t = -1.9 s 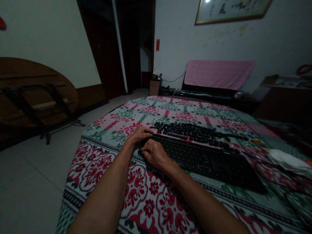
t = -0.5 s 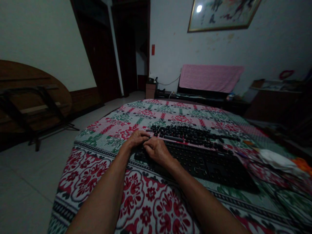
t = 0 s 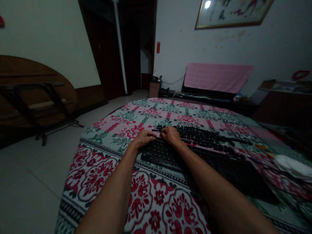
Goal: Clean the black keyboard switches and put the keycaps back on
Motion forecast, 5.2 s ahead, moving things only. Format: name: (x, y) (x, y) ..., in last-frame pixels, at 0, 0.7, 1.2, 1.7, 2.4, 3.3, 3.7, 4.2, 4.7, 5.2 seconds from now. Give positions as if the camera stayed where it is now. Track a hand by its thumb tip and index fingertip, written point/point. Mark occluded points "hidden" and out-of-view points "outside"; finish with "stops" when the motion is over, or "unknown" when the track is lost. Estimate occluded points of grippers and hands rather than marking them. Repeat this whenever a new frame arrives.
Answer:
small black keycap: (161, 135) (159, 148) (160, 147) (158, 149) (151, 156) stops
right hand: (163, 134)/(162, 134) (161, 149)/(158, 150) (164, 148)/(158, 146) (161, 152)/(157, 148) (154, 159)/(152, 157) (154, 159)/(150, 157) (154, 159)/(150, 160) (153, 158)/(153, 161) (154, 157)/(154, 162) (155, 154)/(152, 157)

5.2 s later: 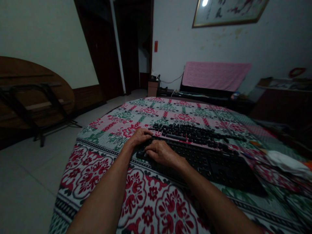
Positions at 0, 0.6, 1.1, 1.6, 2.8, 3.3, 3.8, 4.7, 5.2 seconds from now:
small black keycap: hidden (163, 132) (164, 133) (155, 145) (152, 155) stops
right hand: (149, 152)/(147, 155) (165, 133)/(163, 132) (165, 135)/(164, 136) (158, 148)/(155, 147) (155, 157)/(152, 155) (154, 158)/(152, 157) (153, 159)/(152, 159) (153, 156)/(153, 158) (168, 140)/(165, 138)

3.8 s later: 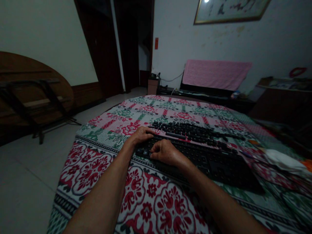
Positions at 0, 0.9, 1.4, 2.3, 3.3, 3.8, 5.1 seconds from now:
black space bar keycap: (175, 135) (175, 135) (174, 135) (172, 135) (164, 149) (166, 149) (165, 156)
right hand: (153, 156)/(152, 156) (152, 153)/(152, 156) (167, 138)/(164, 136) (180, 136)/(177, 135) (173, 151)/(171, 153) (174, 148)/(171, 151) (172, 159)/(169, 158)

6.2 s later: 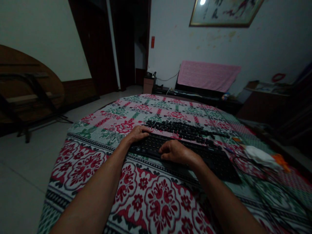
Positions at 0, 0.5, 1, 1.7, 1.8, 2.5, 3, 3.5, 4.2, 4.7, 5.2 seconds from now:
black space bar keycap: (154, 153) (154, 153) (157, 149) (147, 151) (147, 152) (148, 148) (170, 148) (157, 152) (156, 154) (157, 152) (158, 151)
right hand: (164, 157)/(160, 155) (164, 158)/(161, 156) (166, 155)/(163, 152) (150, 156)/(149, 152) (150, 156)/(148, 154) (152, 151)/(150, 150) (170, 145)/(166, 140) (164, 156)/(158, 148) (164, 157)/(158, 155) (165, 155)/(160, 152) (164, 155)/(161, 151)

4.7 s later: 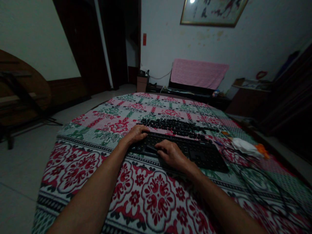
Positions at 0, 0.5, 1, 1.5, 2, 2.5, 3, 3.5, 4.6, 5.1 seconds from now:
black space bar keycap: (152, 149) (153, 148) (153, 147) (150, 150) (150, 150) (153, 151) (157, 156) (158, 155) (157, 151) (157, 152)
left hand: (146, 134)/(150, 132) (146, 135)/(150, 132) (146, 135)/(150, 133) (146, 135)/(150, 133) (150, 138)/(150, 139) (150, 151)/(154, 148) stops
right hand: (160, 152)/(155, 148) (158, 151)/(156, 148) (159, 151)/(157, 148) (158, 152)/(153, 148) (158, 152)/(154, 148) (158, 152)/(154, 150) (166, 155)/(160, 152) stops

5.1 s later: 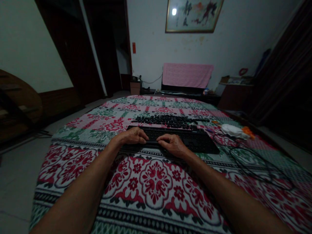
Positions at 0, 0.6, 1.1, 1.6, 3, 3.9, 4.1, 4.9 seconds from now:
left hand: (146, 143)/(148, 142) (144, 143)/(148, 141) (145, 144)/(148, 141) (146, 142)/(148, 141) (145, 143)/(146, 142) (152, 129)/(153, 128) (158, 130)/(160, 127) (159, 131)/(160, 130)
right hand: (160, 142)/(156, 141) (160, 144)/(156, 143) (160, 144)/(157, 143) (160, 144)/(156, 143) (160, 143)/(156, 144) (167, 139)/(163, 140) (172, 136)/(169, 138) (172, 136)/(170, 136)

